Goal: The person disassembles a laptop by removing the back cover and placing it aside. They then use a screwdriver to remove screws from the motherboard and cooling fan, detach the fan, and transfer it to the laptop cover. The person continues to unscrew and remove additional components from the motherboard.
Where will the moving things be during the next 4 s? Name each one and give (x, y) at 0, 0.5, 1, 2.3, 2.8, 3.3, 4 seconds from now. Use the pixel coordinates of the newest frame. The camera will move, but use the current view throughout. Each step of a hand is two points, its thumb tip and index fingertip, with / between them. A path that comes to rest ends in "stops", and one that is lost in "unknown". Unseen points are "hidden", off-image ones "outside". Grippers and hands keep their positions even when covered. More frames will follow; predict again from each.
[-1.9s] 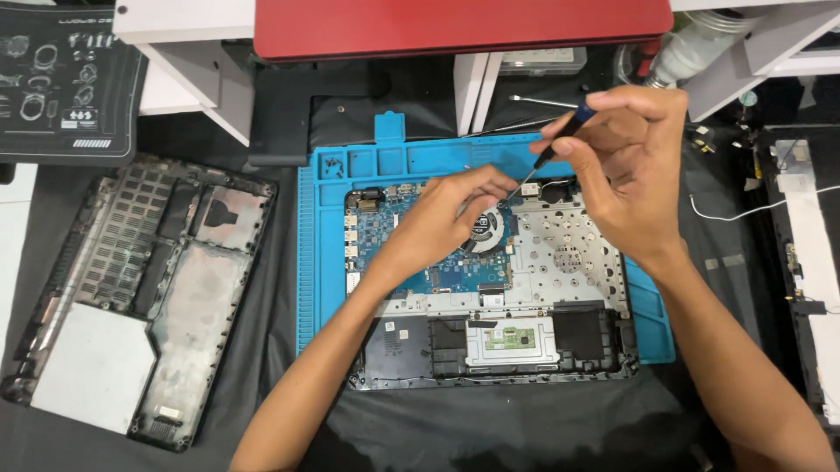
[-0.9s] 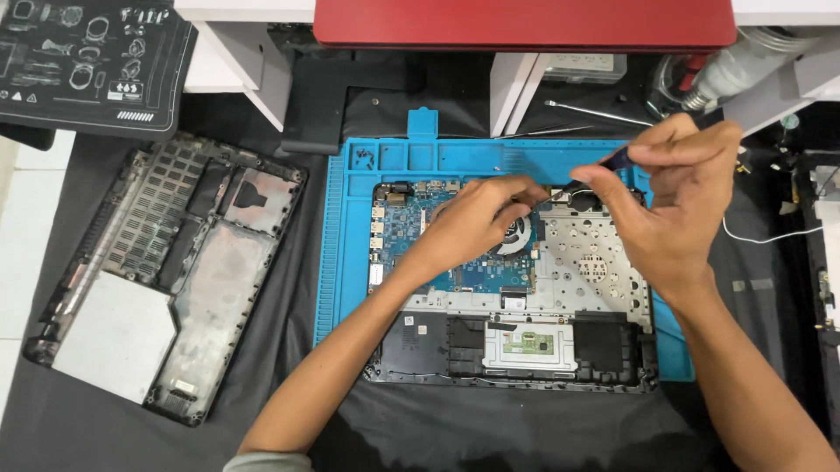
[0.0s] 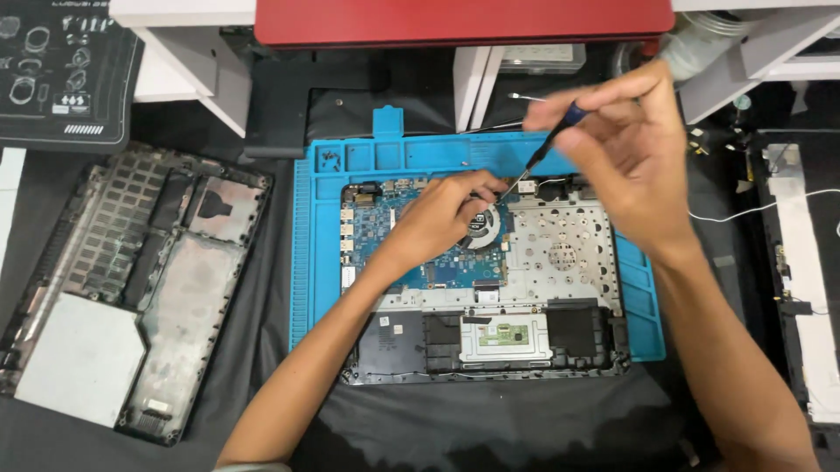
blue-capped black screwdriver: (543, 148) (540, 153) (548, 156) (672, 96) (554, 140) (556, 140) (640, 110)
left hand: (486, 204)/(502, 187) (483, 207)/(501, 191) (487, 206)/(505, 190) (504, 230)/(500, 192) (458, 219)/(483, 205) (464, 224)/(478, 208) (495, 227)/(490, 199)
right hand: (554, 139)/(595, 102) (551, 142)/(582, 111) (550, 149)/(588, 118) (731, 74)/(807, 25) (574, 126)/(616, 92) (578, 124)/(625, 82) (682, 80)/(777, 22)

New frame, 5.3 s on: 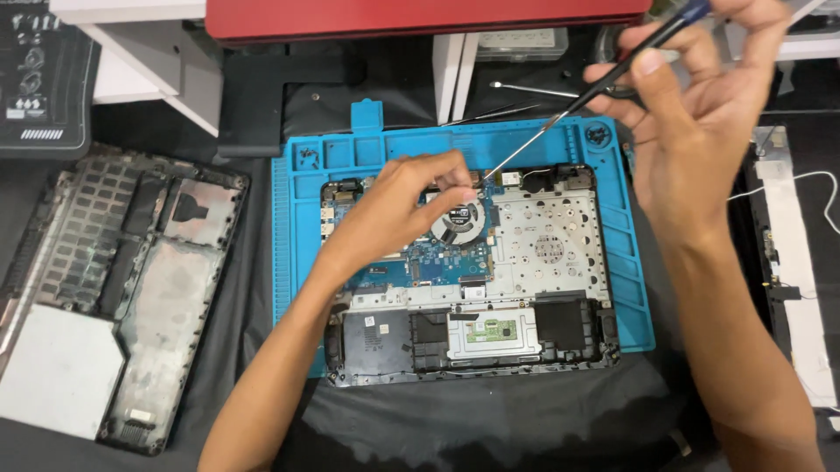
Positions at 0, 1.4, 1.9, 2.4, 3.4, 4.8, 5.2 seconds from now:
blue-capped black screwdriver: (597, 88) (570, 122) (378, 193) (369, 207) (633, 236) stops
black tweezers: (499, 114) (499, 114) (499, 114) (499, 114) (499, 114) (540, 156) (606, 211)
left hand: (477, 196)/(463, 188) (297, 215)/(300, 200) (316, 221)/(316, 207) (317, 224)/(316, 209) (319, 225)/(323, 207) (396, 269)/(401, 249) (485, 254)/(490, 232)
right hand: (649, 51)/(717, 5) (659, 117)/(625, 104) (421, 156)/(438, 116) (399, 170)/(410, 119) (621, 167)/(640, 141) (550, 178)/(557, 160) (584, 232)/(597, 207)

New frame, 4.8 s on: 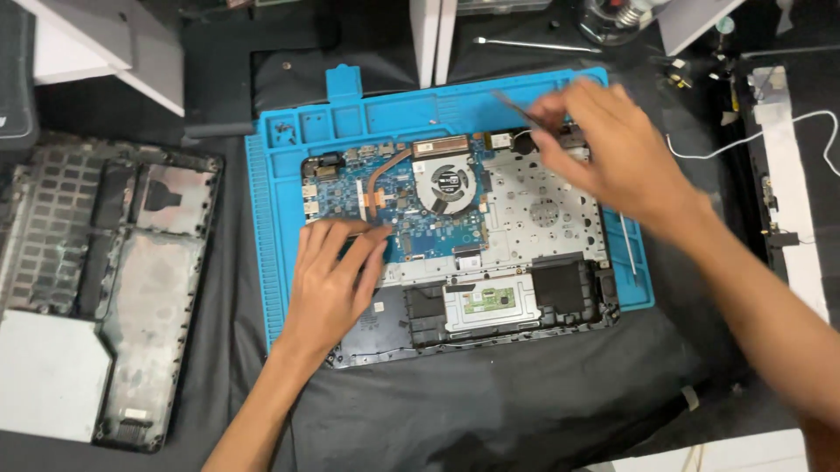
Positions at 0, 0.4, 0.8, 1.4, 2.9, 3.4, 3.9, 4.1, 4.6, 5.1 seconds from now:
black tweezers: (528, 114) (598, 171) (559, 229) (546, 228) (540, 217) (542, 210) (550, 203) (579, 178) (580, 165) (507, 198)
left hand: (380, 248)/(384, 226) (474, 225)/(478, 202) (484, 230)/(481, 206) (485, 229)/(482, 209) (485, 227)/(481, 208) (486, 229)/(481, 208) (484, 231)/(476, 212) (483, 229)/(478, 213) (400, 179)/(408, 174) (448, 215)/(421, 165)
right hand: (538, 138)/(546, 118) (577, 194)/(590, 167) (527, 237)/(551, 218) (518, 234)/(532, 215) (513, 227)/(527, 209) (516, 221)/(529, 206) (519, 215)/(533, 198) (537, 203)/(557, 181) (549, 199)/(529, 187) (476, 228)/(472, 183)

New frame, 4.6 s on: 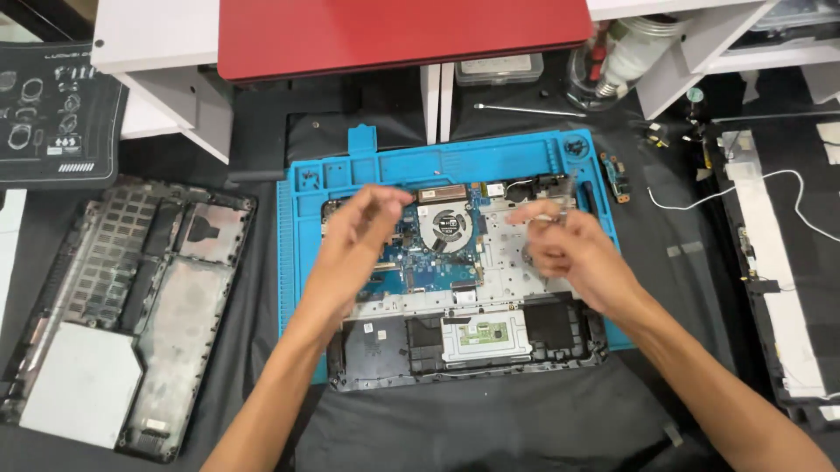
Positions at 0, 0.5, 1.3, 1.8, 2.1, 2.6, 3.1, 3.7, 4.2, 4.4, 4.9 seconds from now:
black tweezers: (566, 203) (502, 234) (421, 282) (267, 283) (187, 264) (33, 305) (25, 293) (51, 243) (47, 270) (44, 262) (29, 255)
laptop cooling fan: (445, 226) (439, 230) (340, 314) (190, 351) (121, 317) outside outside (14, 297) (9, 301) (10, 306) outside
left hand: (406, 211)/(413, 208) (449, 245)/(426, 202) (322, 302)/(349, 279) (204, 340)/(208, 342) (56, 298)/(63, 289) outside outside outside (42, 316)/(17, 315) (31, 315)/(6, 311) outside
right hand: (537, 232)/(520, 222) (475, 258)/(472, 219) (389, 285)/(373, 268) (225, 327)/(218, 294) (172, 308)/(187, 288) (46, 310)/(16, 284) (33, 316)/(21, 273) (37, 259)/(51, 244) (53, 299)/(57, 265) (63, 290)/(58, 260) (48, 271)/(39, 243)

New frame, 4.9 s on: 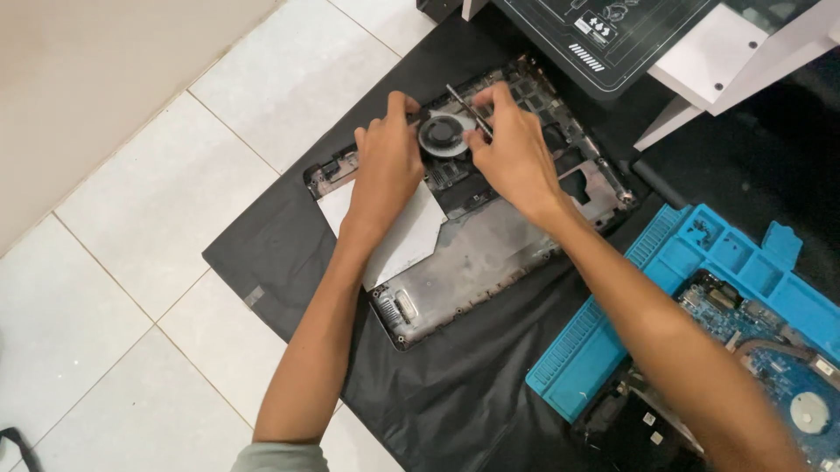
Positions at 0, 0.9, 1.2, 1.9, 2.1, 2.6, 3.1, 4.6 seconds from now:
black tweezers: (470, 111) (470, 75) (492, 112) (492, 115) (485, 120) (498, 123) (539, 193) (819, 460)
left hand: (408, 134)/(414, 110) (389, 128)/(393, 116) (456, 166)/(421, 122) (443, 162)/(433, 118) (441, 162)/(442, 130) (446, 169)/(441, 123) (451, 174)/(444, 122) (455, 165)/(437, 112)
right hand: (467, 135)/(482, 108) (461, 107)/(474, 93) (479, 129)/(488, 118) (485, 131)/(479, 111) (479, 134)/(473, 112) (493, 134)/(493, 110) (535, 204)/(536, 178) (770, 450)/(782, 420)

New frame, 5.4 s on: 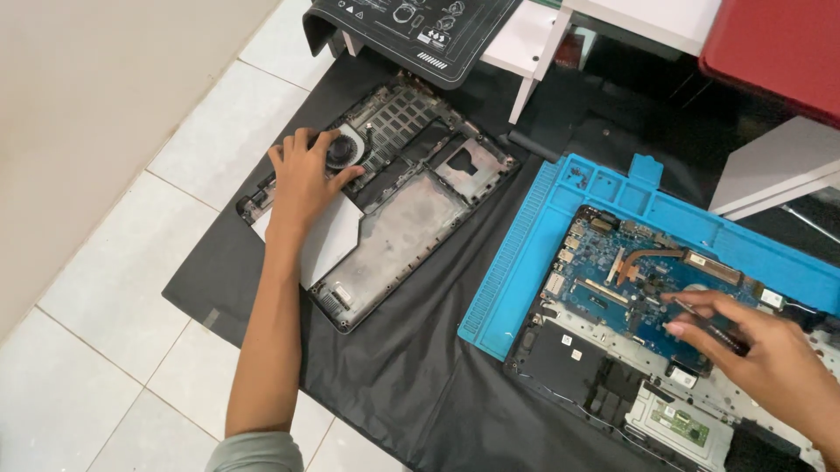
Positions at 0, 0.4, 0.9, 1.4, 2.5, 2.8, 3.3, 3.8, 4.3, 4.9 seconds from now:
black tweezers: (710, 326) (759, 341) outside outside outside outside outside outside outside outside
laptop cooling fan: (343, 147) (350, 142) (363, 154) (363, 154) (363, 154) (363, 154) (363, 154) (363, 154) hidden hidden
left hand: (364, 172)/(336, 133) (374, 167)/(353, 130) (575, 271)/(587, 236) (616, 267)/(623, 229) (599, 242)/(615, 225) (598, 241)/(613, 225) (602, 241)/(618, 228) (811, 320)/(827, 300) (822, 308)/(822, 301) (837, 311)/(831, 281)
right hand: (673, 336)/(680, 308) (719, 340)/(726, 312) (834, 405)/outside (830, 413)/outside outside outside outside outside outside outside

